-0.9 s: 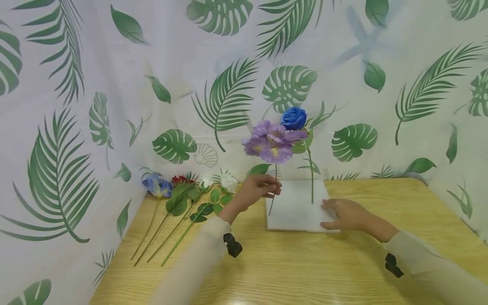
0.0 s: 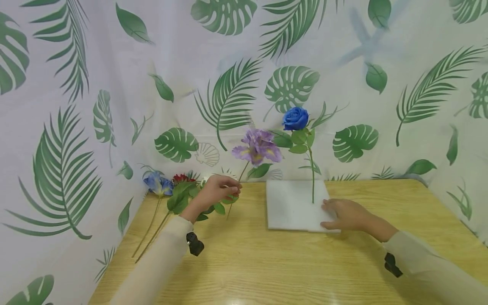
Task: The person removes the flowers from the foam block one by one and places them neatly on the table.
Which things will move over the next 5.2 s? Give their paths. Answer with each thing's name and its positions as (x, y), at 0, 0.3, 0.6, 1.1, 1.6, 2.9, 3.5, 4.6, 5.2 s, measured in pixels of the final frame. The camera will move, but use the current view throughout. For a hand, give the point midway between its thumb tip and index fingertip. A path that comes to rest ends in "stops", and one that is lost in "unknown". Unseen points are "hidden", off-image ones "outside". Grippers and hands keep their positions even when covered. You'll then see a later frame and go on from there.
purple artificial flower: (255, 152) (254, 153) (247, 155) (244, 164) (241, 170) (241, 181) (235, 179) (235, 182) (239, 184)
left hand: (248, 185) (240, 189) (236, 193) (230, 200) (230, 205) (235, 211) (232, 210) stops

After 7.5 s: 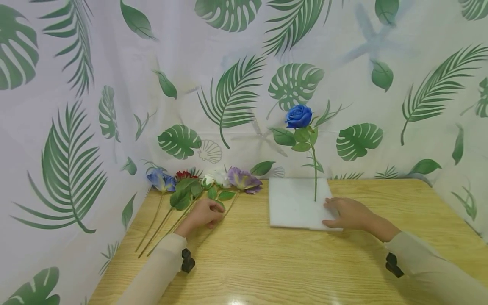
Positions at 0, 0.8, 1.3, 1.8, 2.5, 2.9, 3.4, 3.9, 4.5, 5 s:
blue artificial rose: (307, 136) (307, 136) (307, 136) (307, 136) (307, 136) (306, 137) (306, 137) (306, 137) (303, 141) (311, 149)
left hand: (234, 208) (270, 186) (293, 178) (310, 172) (318, 171) (319, 175) (320, 178) stops

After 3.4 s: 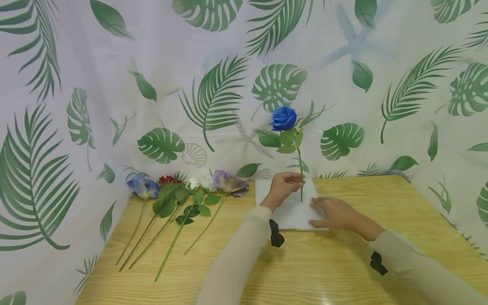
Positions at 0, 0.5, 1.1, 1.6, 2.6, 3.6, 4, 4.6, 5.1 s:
blue artificial rose: (291, 138) (292, 138) (288, 142) (296, 150) (293, 148) (280, 134) (267, 135) (245, 142) (239, 147)
left hand: (306, 178) (307, 178) (306, 180) (306, 181) (303, 178) (277, 173) (262, 175) (241, 181) (234, 188)

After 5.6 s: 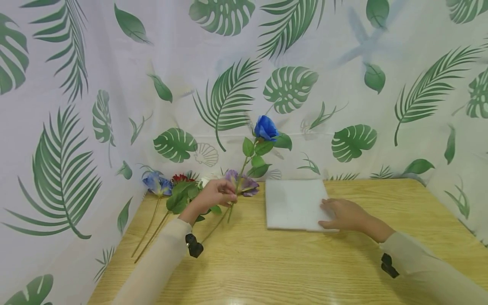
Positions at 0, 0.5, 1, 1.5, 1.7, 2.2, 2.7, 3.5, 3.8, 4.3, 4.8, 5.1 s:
blue artificial rose: (254, 150) (259, 159) (254, 161) (250, 166) (251, 169) (254, 172) (253, 179) (254, 186) (253, 188) stops
left hand: (245, 192) (244, 198) (241, 202) (240, 206) (241, 207) (242, 210) (242, 213) (242, 216) (241, 217) stops

